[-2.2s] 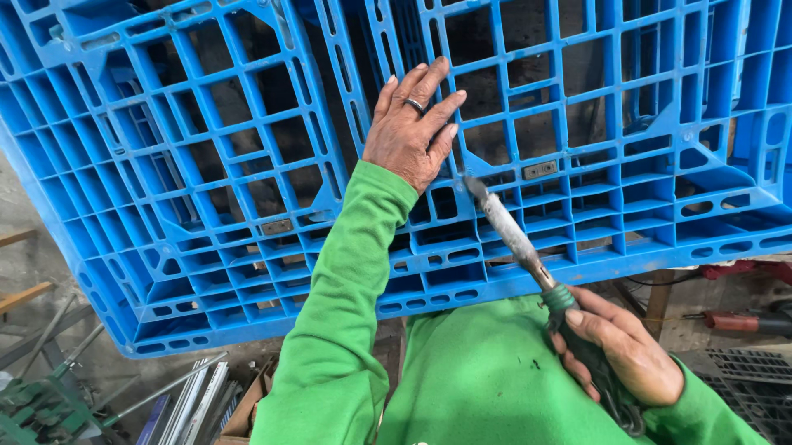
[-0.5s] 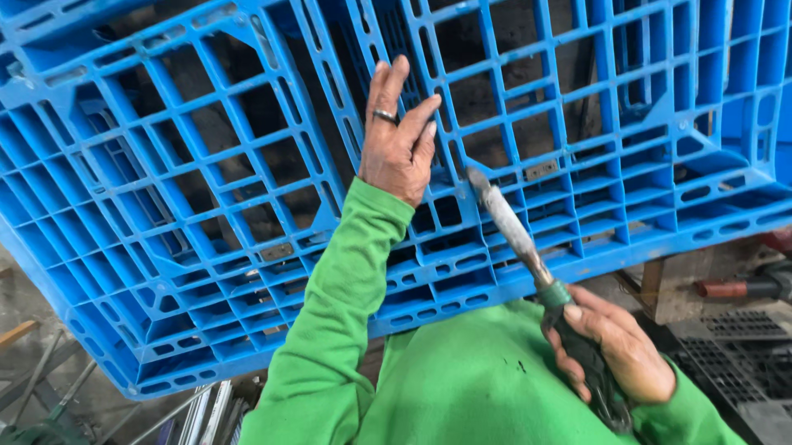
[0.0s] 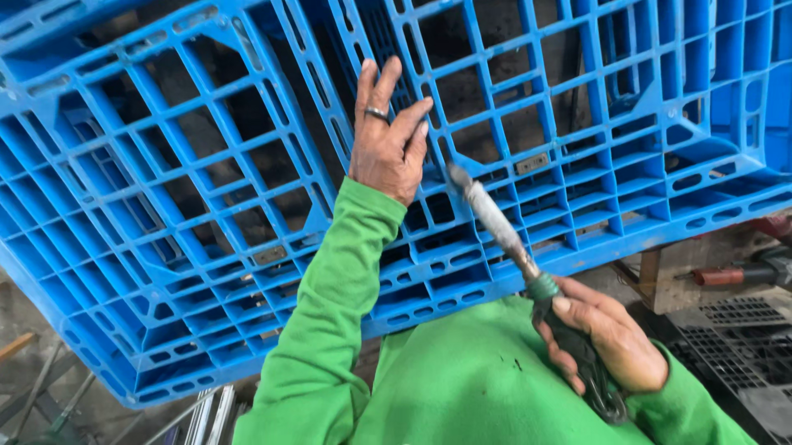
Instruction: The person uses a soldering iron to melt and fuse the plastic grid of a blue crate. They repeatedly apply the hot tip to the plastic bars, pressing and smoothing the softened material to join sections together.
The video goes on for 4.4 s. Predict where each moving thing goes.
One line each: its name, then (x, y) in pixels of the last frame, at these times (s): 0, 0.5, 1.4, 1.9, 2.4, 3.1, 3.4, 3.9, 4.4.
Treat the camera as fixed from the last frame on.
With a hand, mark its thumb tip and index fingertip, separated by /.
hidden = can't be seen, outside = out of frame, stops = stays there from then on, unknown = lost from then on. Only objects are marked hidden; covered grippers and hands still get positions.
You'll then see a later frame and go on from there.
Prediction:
soldering iron with green and black handle: (538, 282) (546, 291) (585, 101) (565, 134) (583, 134) (615, 168) (631, 221) (635, 240) (642, 203)
right hand: (562, 308)/(532, 294) (569, 308)/(539, 293) (559, 160)/(568, 124) (551, 173)/(561, 135) (560, 171)/(566, 140) (592, 208)/(594, 167) (615, 264)/(612, 219) (647, 284)/(646, 233) (668, 231)/(650, 186)

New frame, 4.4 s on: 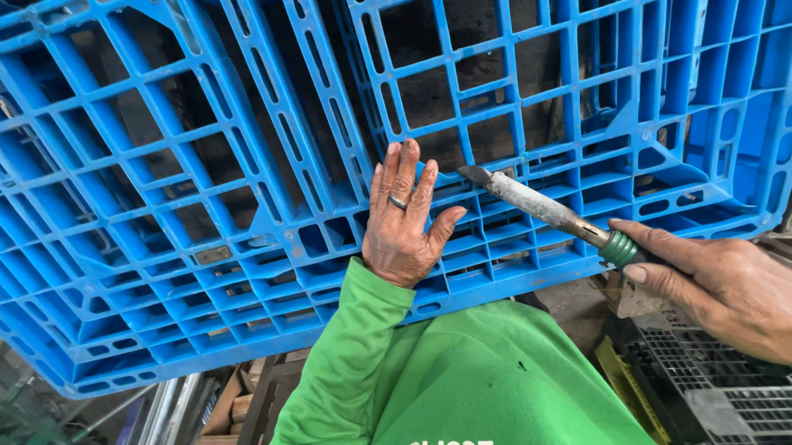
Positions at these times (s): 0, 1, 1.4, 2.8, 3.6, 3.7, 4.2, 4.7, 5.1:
soldering iron with green and black handle: (610, 244) (642, 187) (566, 256) (561, 241) (566, 194) (562, 193) (559, 188) (563, 188) (570, 185)
left hand: (464, 214)/(434, 160) (422, 209)/(430, 194) (441, 208)/(434, 178) (507, 63)/(489, 50) (479, 53)/(471, 54) (482, 54)/(472, 54) (483, 52)/(471, 53) (480, 58)/(475, 51) (482, 59)/(478, 53)
right hand: (631, 276)/(619, 226) (663, 226)/(658, 184) (570, 300)/(561, 263) (553, 275)/(575, 240) (558, 239)/(589, 196) (556, 238)/(587, 195) (555, 233)/(582, 188) (562, 229)/(584, 183) (568, 230)/(591, 182)

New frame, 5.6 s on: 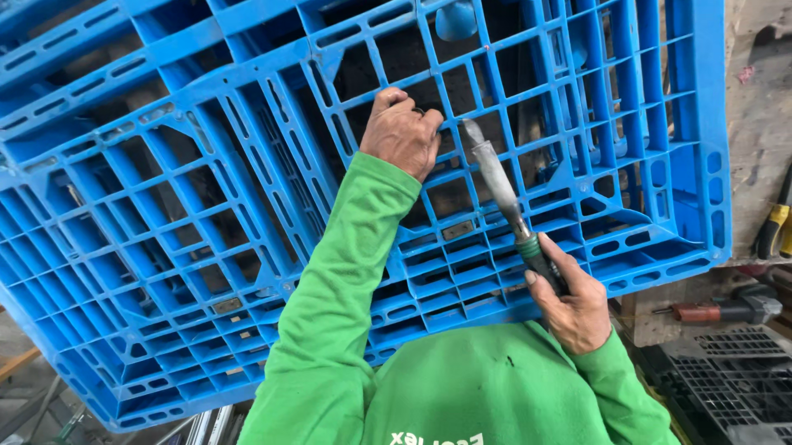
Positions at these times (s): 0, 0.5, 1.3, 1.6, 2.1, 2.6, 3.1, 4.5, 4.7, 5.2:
soldering iron with green and black handle: (523, 236) (526, 242) (533, 237) (523, 250) (513, 232) (518, 235) (516, 237) (505, 240) stops
right hand: (529, 279)/(544, 236) (532, 282)/(548, 240) (541, 278)/(553, 235) (543, 286)/(523, 254) (543, 254)/(519, 285) (544, 250)/(522, 284) (540, 257)/(518, 293) (511, 278)/(475, 237) (512, 281)/(475, 239) (510, 281)/(469, 235)

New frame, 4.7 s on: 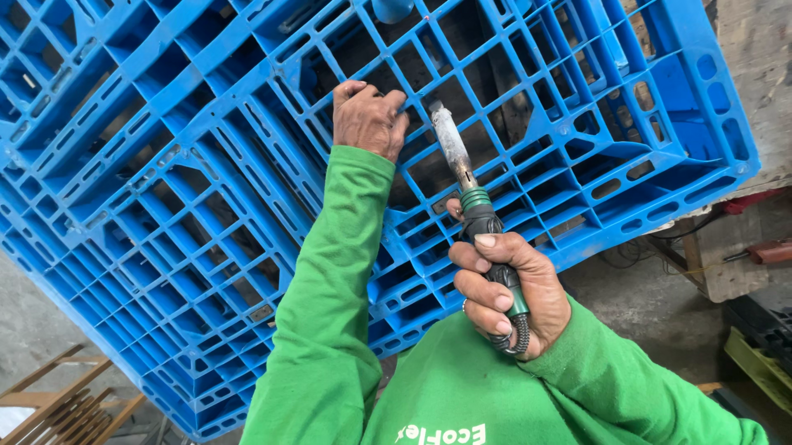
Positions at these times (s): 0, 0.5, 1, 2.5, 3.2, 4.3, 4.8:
soldering iron with green and black handle: (475, 203) (474, 204) (472, 201) (467, 200) (486, 200) (520, 159) (521, 162)
right hand: (487, 240)/(449, 210) (485, 241)/(444, 207) (485, 238)/(445, 207) (480, 235)/(438, 206) (509, 231)/(472, 209) (547, 213)/(545, 143) (551, 219)/(546, 151)

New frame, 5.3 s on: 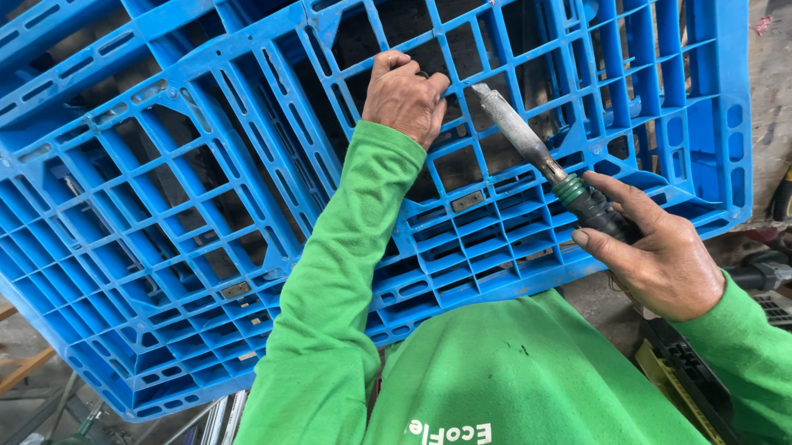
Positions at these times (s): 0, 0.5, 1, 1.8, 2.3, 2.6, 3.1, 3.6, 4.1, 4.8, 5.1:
soldering iron with green and black handle: (564, 184) (556, 182) (575, 214) (528, 209) (528, 203) (524, 208) (557, 207) (655, 219) outside hidden hidden
left hand: (444, 101)/(442, 94) (446, 104)/(442, 96) (443, 101)/(438, 98) (443, 103)/(440, 97) (445, 109)/(442, 102) (444, 108)/(440, 102) (442, 103)/(437, 100) (436, 98)/(432, 97) (438, 79)/(430, 78) (450, 80)/(443, 80) (448, 66)/(437, 70)
right hand: (581, 242)/(590, 180) (572, 238)/(579, 180) (584, 265)/(574, 230) (556, 234)/(514, 230) (552, 236)/(514, 232) (550, 239)/(512, 230) (572, 253)/(553, 237) (640, 263)/(661, 226) outside outside outside

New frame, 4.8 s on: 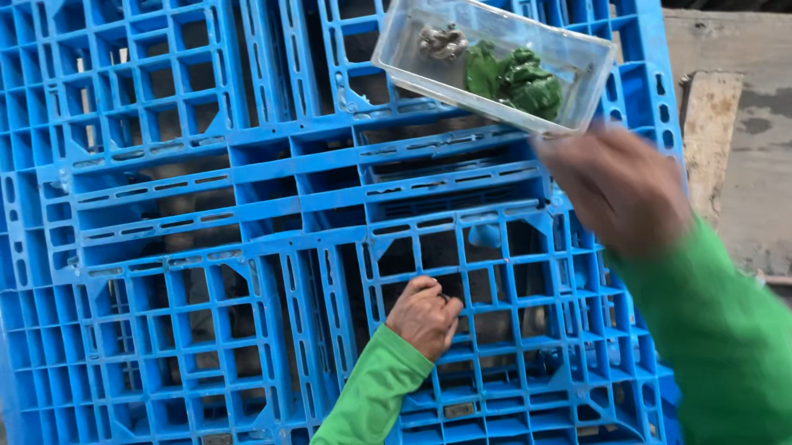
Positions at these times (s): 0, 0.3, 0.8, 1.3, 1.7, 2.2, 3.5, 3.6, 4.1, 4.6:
soldering iron with green and black handle: hidden hidden hidden (678, 337) (678, 337) (678, 337) (678, 337) (678, 337) (752, 429) outside
small crumpled grey rag: (442, 42) (431, 28) (480, 98) (467, 310) (463, 313) hidden (667, 382) (631, 352) (550, 221) (548, 236)
left hand: (456, 314)/(450, 313) (456, 305)/(448, 305) (452, 310)/(444, 313) (457, 322)/(450, 320) (450, 322)/(443, 321) (450, 321)/(445, 318) (672, 390)/(666, 370) (639, 356)/(634, 338) (555, 230)/(555, 210) (504, 277)/(489, 239)
right hand: (565, 167)/(555, 151) (442, 42)/(445, 25) (522, 94)/(510, 111) (477, 333)/(468, 309) (482, 331)/(465, 313) (473, 327)/(471, 319) outside outside outside outside

